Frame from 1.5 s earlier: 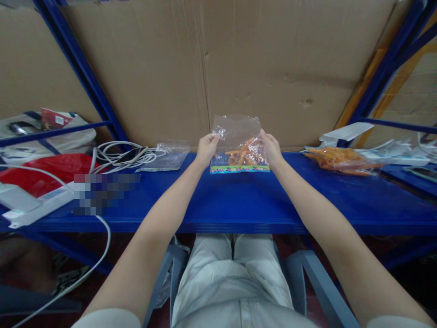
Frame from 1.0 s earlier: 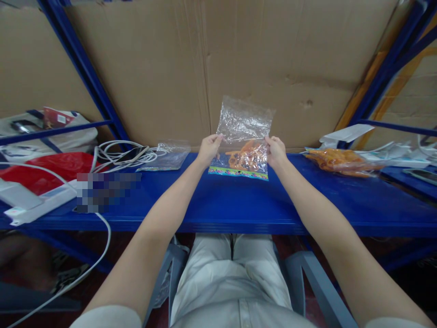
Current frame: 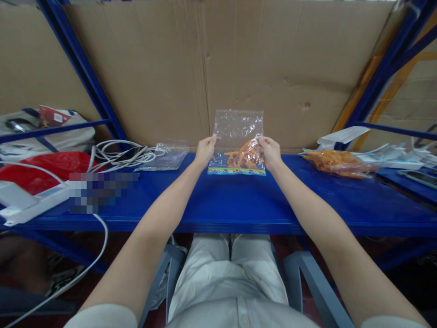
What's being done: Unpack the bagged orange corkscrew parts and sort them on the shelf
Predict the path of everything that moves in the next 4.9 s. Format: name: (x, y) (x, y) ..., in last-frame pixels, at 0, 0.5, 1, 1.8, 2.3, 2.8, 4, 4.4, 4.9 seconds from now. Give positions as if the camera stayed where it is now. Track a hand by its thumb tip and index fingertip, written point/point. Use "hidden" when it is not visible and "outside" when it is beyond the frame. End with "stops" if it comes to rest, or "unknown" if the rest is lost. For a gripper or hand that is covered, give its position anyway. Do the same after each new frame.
clear plastic bag with colorful header: (238, 143) (253, 140) (222, 122) (166, 155) (170, 154) (164, 156) stops
clear plastic bag with colorful header: (336, 160) (336, 160) (336, 160) (336, 160) (336, 160) (336, 160) (336, 160) (340, 158) (307, 123)
left hand: (217, 129)/(222, 140) (253, 174)/(253, 141) (213, 141)/(227, 123) (154, 160)/(166, 160) (161, 160)/(160, 163) (191, 158)/(191, 152) (230, 173)/(240, 166) (230, 172)/(239, 164) (240, 157)/(242, 139)
right hand: (255, 135)/(257, 139) (266, 126)/(264, 124) (265, 128)/(270, 118) (237, 174)/(232, 164) (240, 169)/(232, 161) (243, 153)/(238, 148) (330, 161)/(324, 164) (321, 157)/(317, 156) (286, 122)/(282, 127)

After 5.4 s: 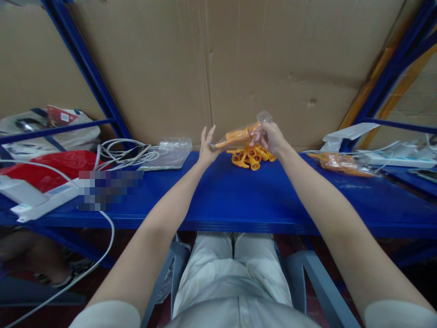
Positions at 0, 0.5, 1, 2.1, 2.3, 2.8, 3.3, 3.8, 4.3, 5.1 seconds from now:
clear plastic bag with colorful header: (242, 135) (244, 142) (239, 146) (241, 146) (239, 147) (243, 141) (243, 144) (243, 141) (241, 145) (241, 147)
left hand: (226, 147)/(218, 124) (230, 152)/(236, 139) (226, 152)/(227, 147) (228, 159)/(228, 153) (223, 158)/(222, 157) (228, 147)/(225, 140) (221, 153)/(229, 148) (231, 142)/(229, 143) (232, 147)/(230, 152) (235, 149)/(234, 152)
right hand: (251, 122)/(254, 131) (255, 135)/(256, 140) (249, 138)/(246, 136) (245, 144)/(242, 147) (249, 141)/(247, 146) (260, 128)/(258, 133) (255, 131)/(258, 138) (256, 127)/(253, 131) (248, 141)/(247, 141) (247, 142)/(248, 141)

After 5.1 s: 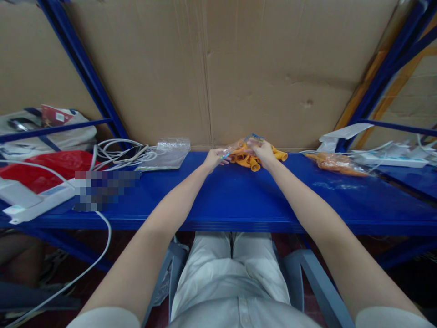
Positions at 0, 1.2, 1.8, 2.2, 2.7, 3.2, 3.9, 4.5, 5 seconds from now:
clear plastic bag with colorful header: (239, 147) (240, 144) (242, 143) (245, 134) (247, 130) (239, 138) (242, 148) (242, 147) (240, 142)
left hand: (233, 149)/(232, 152) (231, 147)/(226, 148) (231, 150)/(230, 149) (229, 138)/(227, 140) (228, 135)/(223, 125) (217, 133)/(222, 132) (227, 144)/(228, 136) (222, 145)/(226, 142) (218, 139)/(222, 142)
right hand: (245, 142)/(246, 141) (247, 140)/(247, 142) (246, 140)/(247, 142) (251, 129)/(255, 135) (263, 121)/(260, 117) (258, 128)/(256, 132) (251, 134)/(256, 139) (262, 128)/(262, 136) (260, 128)/(259, 136)

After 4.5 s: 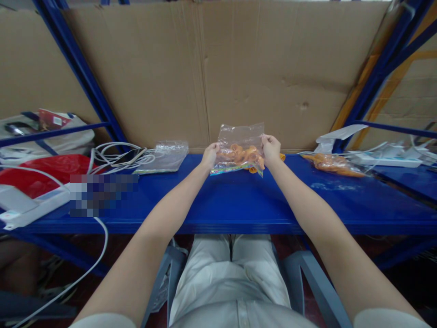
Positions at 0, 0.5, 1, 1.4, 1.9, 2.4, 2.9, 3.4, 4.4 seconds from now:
clear plastic bag with colorful header: (240, 149) (238, 144) (231, 135) (232, 140) (234, 149) (234, 152) (238, 154) (248, 148) (256, 138)
left hand: (220, 147)/(223, 144) (216, 142)/(220, 145) (210, 141)/(214, 142) (211, 140)/(214, 143) (212, 141)/(212, 144) (209, 137)/(211, 144) (214, 141)/(215, 145) (227, 145)/(221, 137) (237, 162)/(254, 156)
right hand: (259, 130)/(259, 138) (257, 131)/(256, 138) (248, 139)/(251, 145) (248, 139)/(251, 145) (246, 137)/(251, 145) (251, 138)/(251, 146) (254, 133)/(253, 143) (267, 135)/(265, 135) (284, 138)/(285, 139)

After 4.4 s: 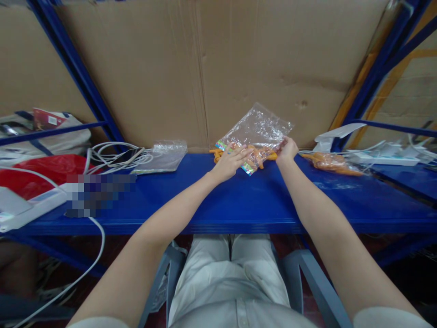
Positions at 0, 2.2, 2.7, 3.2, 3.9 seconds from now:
clear plastic bag with colorful header: (254, 137) hidden (162, 155) stops
right hand: (283, 137)/(283, 138) (242, 167)/(241, 167) (242, 167)/(241, 167) (252, 150)/(249, 151) (309, 157)/(303, 151)

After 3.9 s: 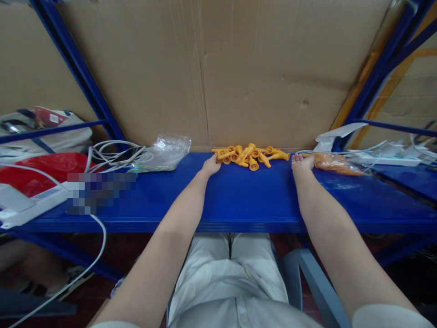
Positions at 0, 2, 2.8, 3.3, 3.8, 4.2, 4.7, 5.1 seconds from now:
clear bag of orange corkscrew parts: (334, 163) (319, 149) (253, 134) (250, 139) (246, 146) (243, 144) (236, 151) (237, 149)
left hand: (219, 163)/(221, 156) (219, 162)/(220, 154) (214, 143)/(218, 144) (223, 137)/(228, 147) (221, 142)/(223, 148) (213, 139)/(216, 139) (215, 146)/(220, 144) (220, 151)/(225, 149)
right hand: (310, 157)/(304, 151) (305, 139)/(290, 142) (261, 127)/(257, 140) (265, 125)/(268, 142) (265, 125)/(265, 141) (259, 129)/(255, 138) (239, 154)/(240, 144) (247, 148)/(250, 141)

